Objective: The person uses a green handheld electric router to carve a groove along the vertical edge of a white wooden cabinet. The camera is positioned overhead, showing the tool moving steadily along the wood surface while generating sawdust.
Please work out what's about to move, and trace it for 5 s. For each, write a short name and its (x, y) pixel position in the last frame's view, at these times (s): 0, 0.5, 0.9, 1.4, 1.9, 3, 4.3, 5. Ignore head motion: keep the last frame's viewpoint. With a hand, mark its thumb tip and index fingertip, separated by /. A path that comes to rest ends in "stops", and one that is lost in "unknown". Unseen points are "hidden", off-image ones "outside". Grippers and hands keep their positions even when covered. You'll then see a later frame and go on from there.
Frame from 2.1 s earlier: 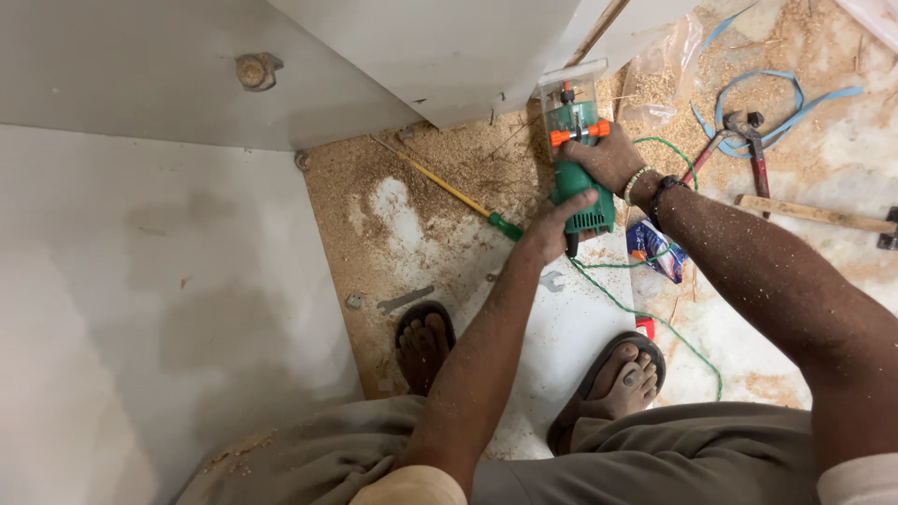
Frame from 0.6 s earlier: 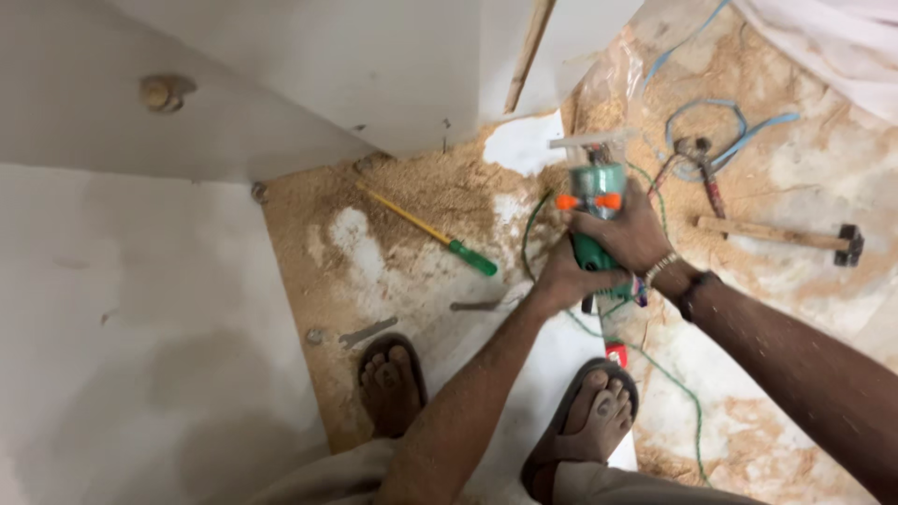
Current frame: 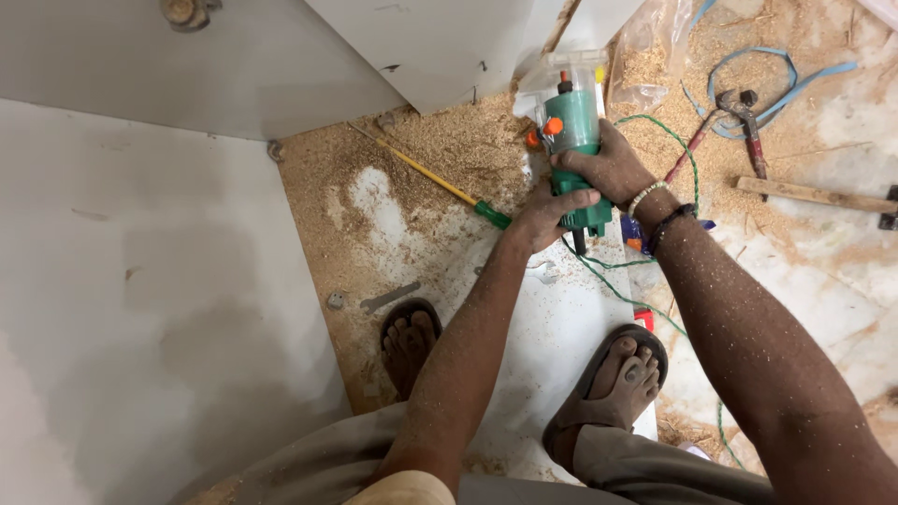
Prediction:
green handheld electric router: (575, 147) (560, 133) (564, 131) (563, 130) (564, 128) (564, 131) (573, 114) (580, 99)
left hand: (591, 197)/(591, 171) (576, 184)/(582, 168) (584, 182)/(591, 170) (584, 179)/(587, 164) (604, 190)/(555, 170) (605, 191)/(574, 164) (623, 186)/(581, 157) (636, 184)/(590, 154)
right hand: (559, 163)/(577, 135) (544, 155)/(574, 122) (548, 153)/(572, 123) (551, 152)/(575, 123) (547, 149)/(575, 118) (552, 150)/(575, 117) (556, 138)/(572, 109) (566, 126)/(571, 96)

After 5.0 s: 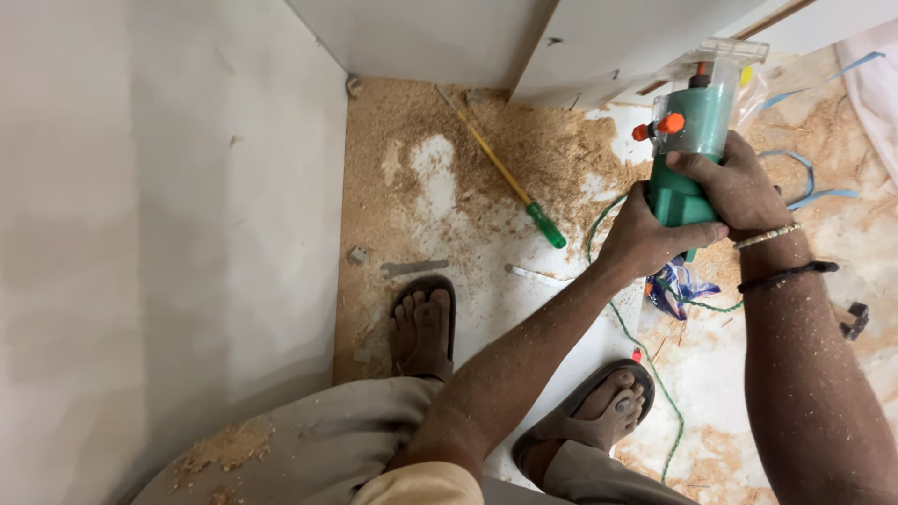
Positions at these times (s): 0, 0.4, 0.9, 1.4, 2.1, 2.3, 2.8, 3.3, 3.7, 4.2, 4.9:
green handheld electric router: (690, 144) (712, 150) (781, 138) outside outside outside (812, 139) (778, 141) (745, 150) (729, 152) (690, 161)
left hand: (721, 234)/(666, 196) (739, 250)/(691, 200) (809, 268)/(773, 206) outside/(890, 235) outside outside/(852, 207) (835, 283)/(771, 195) (797, 271)/(731, 187) (765, 263)/(708, 188) (746, 258)/(693, 190) (701, 244)/(670, 189)
right hand: (675, 162)/(678, 139) (697, 169)/(697, 132) (765, 154)/(754, 110) (886, 131)/(857, 83) outside outside/(860, 91) (795, 152)/(775, 116) (766, 154)/(747, 116) (731, 160)/(720, 125) (717, 163)/(703, 129) (679, 170)/(673, 135)

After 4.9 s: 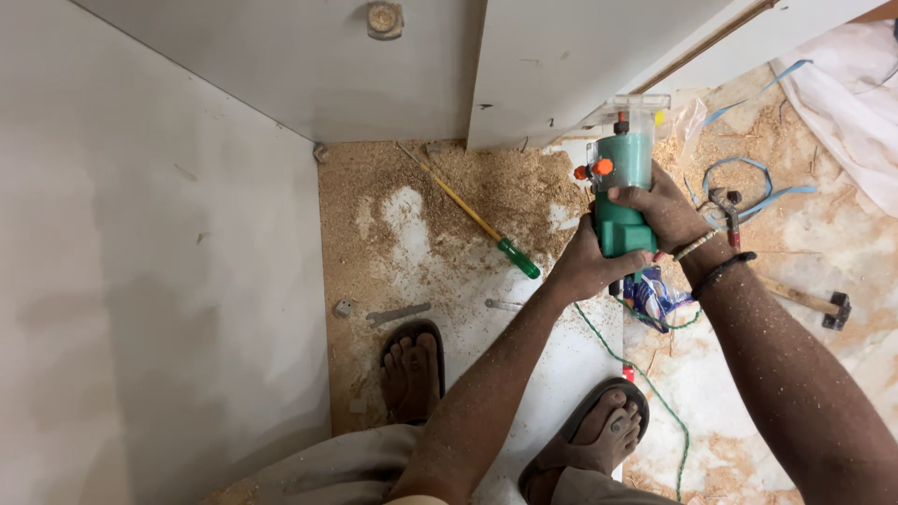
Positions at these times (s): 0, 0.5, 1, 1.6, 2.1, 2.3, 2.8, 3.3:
green handheld electric router: (623, 184) (609, 193) (593, 200) (599, 197) (676, 186) (728, 182) outside hidden
left hand: (647, 257)/(614, 209) (631, 259)/(601, 221) (613, 258)/(586, 218) (616, 260)/(587, 220) (704, 280)/(693, 219) (762, 302)/(753, 236) outside unknown
right hand: (613, 194)/(604, 162) (598, 204)/(598, 170) (583, 210)/(589, 181) (588, 205)/(595, 177) (660, 196)/(653, 157) (708, 191)/(685, 144) outside/(896, 74) unknown

